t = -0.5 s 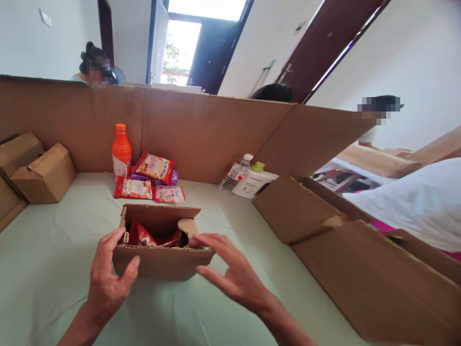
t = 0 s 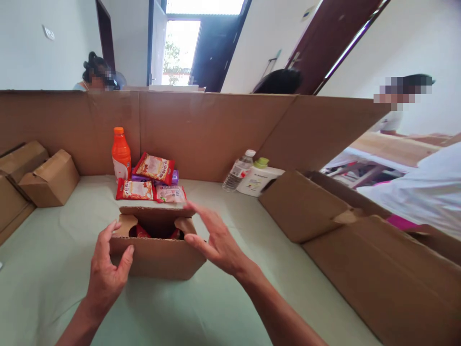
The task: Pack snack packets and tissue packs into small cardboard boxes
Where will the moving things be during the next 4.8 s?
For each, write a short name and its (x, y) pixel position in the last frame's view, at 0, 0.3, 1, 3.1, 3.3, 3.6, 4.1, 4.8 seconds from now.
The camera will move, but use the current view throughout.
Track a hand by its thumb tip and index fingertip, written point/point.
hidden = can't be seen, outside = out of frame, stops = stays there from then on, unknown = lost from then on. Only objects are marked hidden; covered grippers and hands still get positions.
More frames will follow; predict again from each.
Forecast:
small cardboard box: (155, 245) (157, 246) (118, 247) hidden (36, 210) stops
small taped cardboard box: (303, 205) (303, 205) (303, 205) (312, 200) (312, 199) (232, 222) (183, 265) (165, 244)
left hand: (127, 244)/(116, 221) (128, 241)/(133, 227) (99, 283)/(97, 252) (154, 278)/(159, 257) (161, 283)/(169, 261) (156, 274)/(147, 242) (149, 295)/(137, 229) unknown
right hand: (187, 238)/(187, 208) (190, 242)/(179, 234) unknown

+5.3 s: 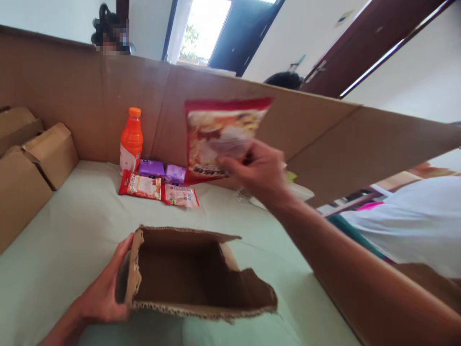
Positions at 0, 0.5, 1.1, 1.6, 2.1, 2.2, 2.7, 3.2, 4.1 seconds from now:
small taped cardboard box: (191, 274) (187, 290) (191, 278) (192, 280) (193, 281) (195, 280) (188, 287) (192, 288) (205, 305)
red and gold snack packet: (222, 139) (176, 274) (173, 266) stops
pink snack packet: (180, 196) (180, 196) (180, 196) (183, 198) (301, 241) (247, 275) (166, 294) (177, 308) hidden
right hand: (215, 163)/(225, 167) (211, 273)/(212, 290) (217, 195)/(211, 202) (194, 202)/(189, 203) (310, 237)/(285, 228) (282, 268)/(254, 262) (191, 287)/(181, 282) (227, 297)/(208, 292) (260, 326)/(274, 283)

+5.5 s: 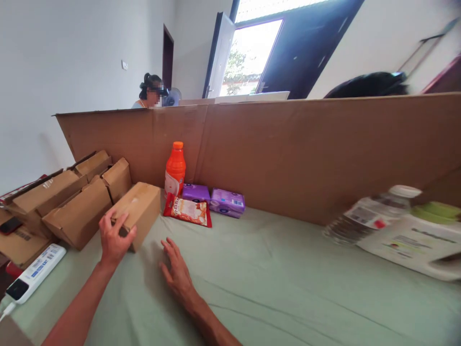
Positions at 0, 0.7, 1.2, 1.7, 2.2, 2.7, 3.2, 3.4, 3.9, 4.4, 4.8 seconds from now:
small taped cardboard box: (137, 213) (131, 184) stops
cardboard box with torn flaps: hidden hidden hidden outside (234, 309) (210, 285) (215, 293) (218, 296) (215, 304) (211, 298) (207, 293)
red and white snack packet: (188, 210) (188, 210) (188, 210) (188, 210) (188, 210) (188, 210) (241, 233) (328, 230) (214, 278) (194, 296) (194, 296)
left hand: (131, 225)/(128, 215) (148, 209)/(135, 194) unknown
right hand: (164, 265)/(161, 244) (162, 266)/(157, 249) outside outside outside (212, 208)/(205, 204) (255, 236)/(257, 246) (338, 241)/(352, 257) (257, 318)/(261, 327) (228, 291)/(211, 288) outside/(274, 321)

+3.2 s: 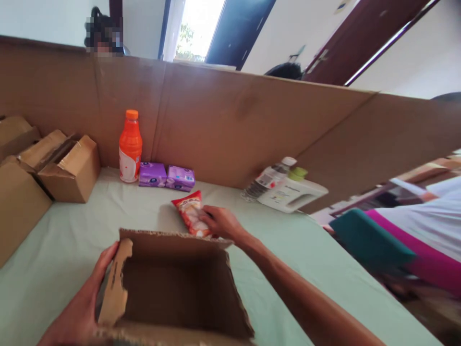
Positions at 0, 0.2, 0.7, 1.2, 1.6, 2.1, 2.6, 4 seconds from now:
cardboard box with torn flaps: (172, 278) (175, 282) (176, 289) (174, 290) (168, 294) (171, 307) (177, 319) (17, 251)
red and white snack packet: (193, 213) (271, 207) (174, 278) (153, 300) (153, 300) hidden hidden hidden
right hand: (203, 212)/(204, 221) (271, 213)/(278, 224) (214, 306)/(219, 315) (188, 289)/(171, 287) outside/(232, 309) (230, 314)/(220, 258) outside/(214, 297) (144, 279)/(137, 269)

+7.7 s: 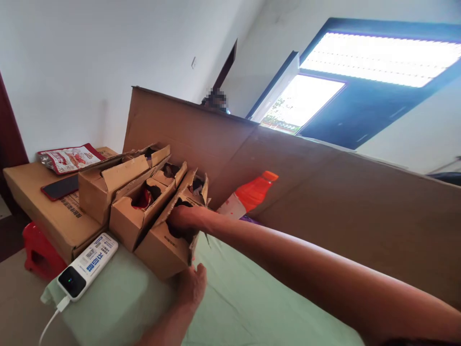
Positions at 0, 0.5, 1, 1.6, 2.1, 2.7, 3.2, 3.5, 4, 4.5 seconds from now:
pink snack packet: hidden hidden hidden hidden hidden (207, 180) (305, 221) (337, 275) (317, 265) (317, 265)
red and white snack packet: hidden (182, 202) (260, 242) (252, 244) stops
left hand: (198, 266)/(192, 251) (194, 255)/(184, 237) (195, 260)/(190, 242) (196, 265)/(188, 245) (197, 270)/(197, 252) (196, 267)/(196, 250) (201, 262)/(202, 251) (204, 261)/(204, 251) (199, 268)/(200, 251) (200, 272)/(201, 257)
right hand: (171, 227)/(169, 227) (216, 191)/(213, 199) (279, 233)/(284, 238) (192, 185)/(193, 182) (186, 185)/(187, 181) (203, 169)/(202, 168) (311, 202)/(300, 202) (331, 245)/(332, 246) (256, 186)/(244, 183) (183, 187)/(183, 183)

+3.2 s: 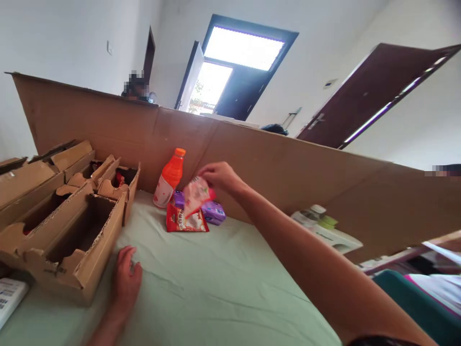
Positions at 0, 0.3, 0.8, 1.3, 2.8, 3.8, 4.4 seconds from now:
pink snack packet: (196, 195) (230, 226) (215, 229) stops
left hand: (135, 262)/(137, 250) (137, 260)/(138, 250) (136, 269)/(136, 250) (137, 272)/(139, 255) (137, 272)/(134, 248) (143, 278)/(137, 253) (137, 272)/(134, 250)
right hand: (203, 176)/(198, 178) (227, 203)/(228, 203) (164, 173)/(158, 172) (110, 190)/(112, 186) (149, 188)/(146, 191) unknown

